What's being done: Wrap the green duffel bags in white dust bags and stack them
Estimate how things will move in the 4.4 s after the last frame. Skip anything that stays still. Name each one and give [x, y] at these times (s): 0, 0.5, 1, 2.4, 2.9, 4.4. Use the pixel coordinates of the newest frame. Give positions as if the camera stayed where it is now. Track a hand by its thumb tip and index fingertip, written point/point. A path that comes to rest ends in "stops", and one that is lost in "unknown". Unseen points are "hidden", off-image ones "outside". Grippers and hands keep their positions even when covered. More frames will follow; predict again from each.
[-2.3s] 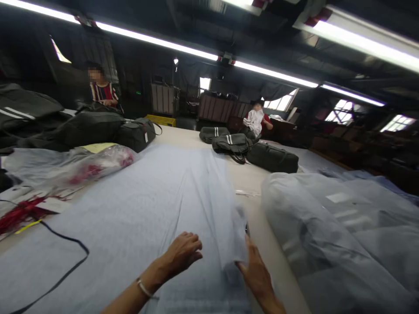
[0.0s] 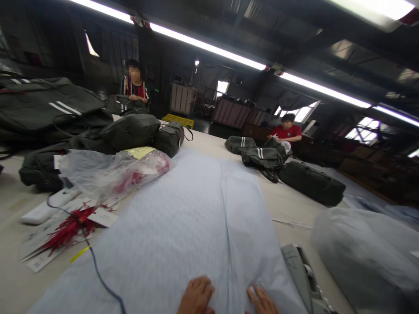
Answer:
flat white dust bag: [196, 240] [205, 212] [209, 207] [209, 211] [209, 207] [202, 194]

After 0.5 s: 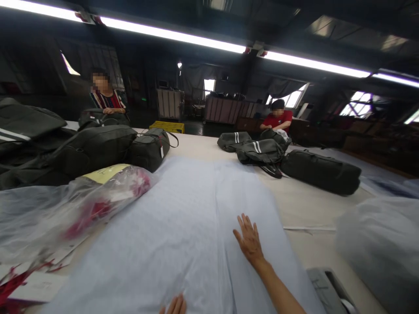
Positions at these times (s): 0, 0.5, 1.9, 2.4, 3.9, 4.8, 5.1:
flat white dust bag: [196, 240] [201, 230] [203, 236] [201, 231] [194, 212] [198, 212] [199, 213]
right hand: [235, 232]/[239, 219] [231, 234]/[235, 221] [232, 232]/[236, 221] [237, 228]/[241, 217] [211, 202]/[212, 195] [211, 212]/[214, 205] [217, 212]/[219, 204]

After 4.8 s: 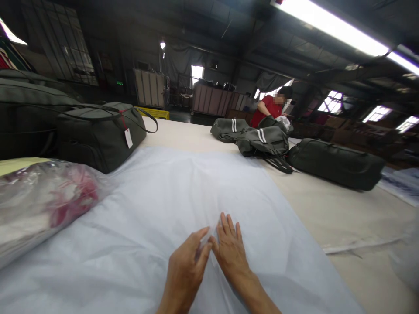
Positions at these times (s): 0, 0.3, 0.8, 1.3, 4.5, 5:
left hand: [206, 247]/[205, 229] [203, 256]/[209, 236] [204, 256]/[205, 241] [205, 259]/[212, 238] [214, 257]/[211, 233] [213, 257]/[211, 232]
right hand: [212, 237]/[215, 221] [221, 236]/[222, 219] [225, 234]/[223, 216] [224, 246]/[224, 227] unknown

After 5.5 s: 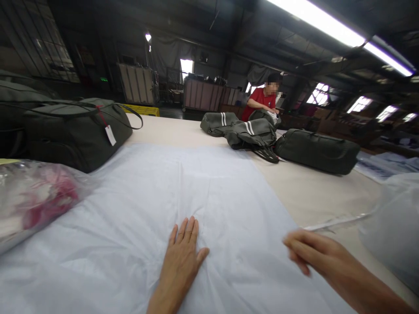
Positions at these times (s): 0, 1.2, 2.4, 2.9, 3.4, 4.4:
flat white dust bag: [183, 235] [183, 235] [183, 235] [183, 235] outside outside
left hand: [199, 245]/[197, 223] [200, 248]/[198, 222] [179, 223]/[184, 211] [160, 284]/[179, 226] unknown
right hand: [266, 223]/[264, 228] [211, 188]/[212, 183] [237, 216]/[234, 196] unknown

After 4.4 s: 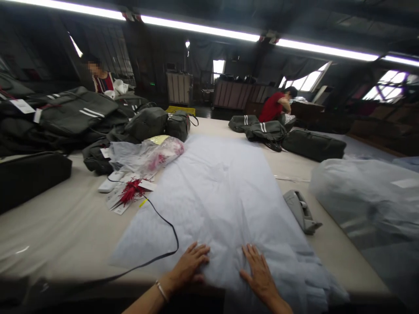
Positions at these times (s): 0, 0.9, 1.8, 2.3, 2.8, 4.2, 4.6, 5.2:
flat white dust bag: [219, 205] [213, 200] [214, 206] [210, 196] [212, 198] [220, 191] stops
left hand: [204, 282]/[210, 263] [206, 255]/[205, 254] [187, 254]/[193, 258] unknown
right hand: [244, 271]/[242, 249] [247, 257]/[246, 250] [233, 262]/[232, 245] [223, 255]/[221, 247] [229, 248]/[226, 247] [231, 173]/[231, 169] [230, 172]/[231, 168] [327, 218]/[325, 222]

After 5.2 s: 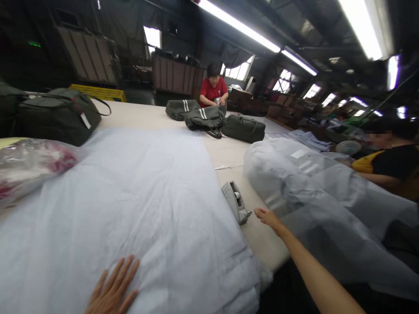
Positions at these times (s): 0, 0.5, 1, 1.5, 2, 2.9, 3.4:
right hand: [255, 208]/[254, 211] [243, 205]/[243, 208] [251, 221]/[253, 224] [208, 217]/[210, 219] [152, 188]/[156, 186] [161, 197]/[168, 190] [164, 181]/[170, 183]

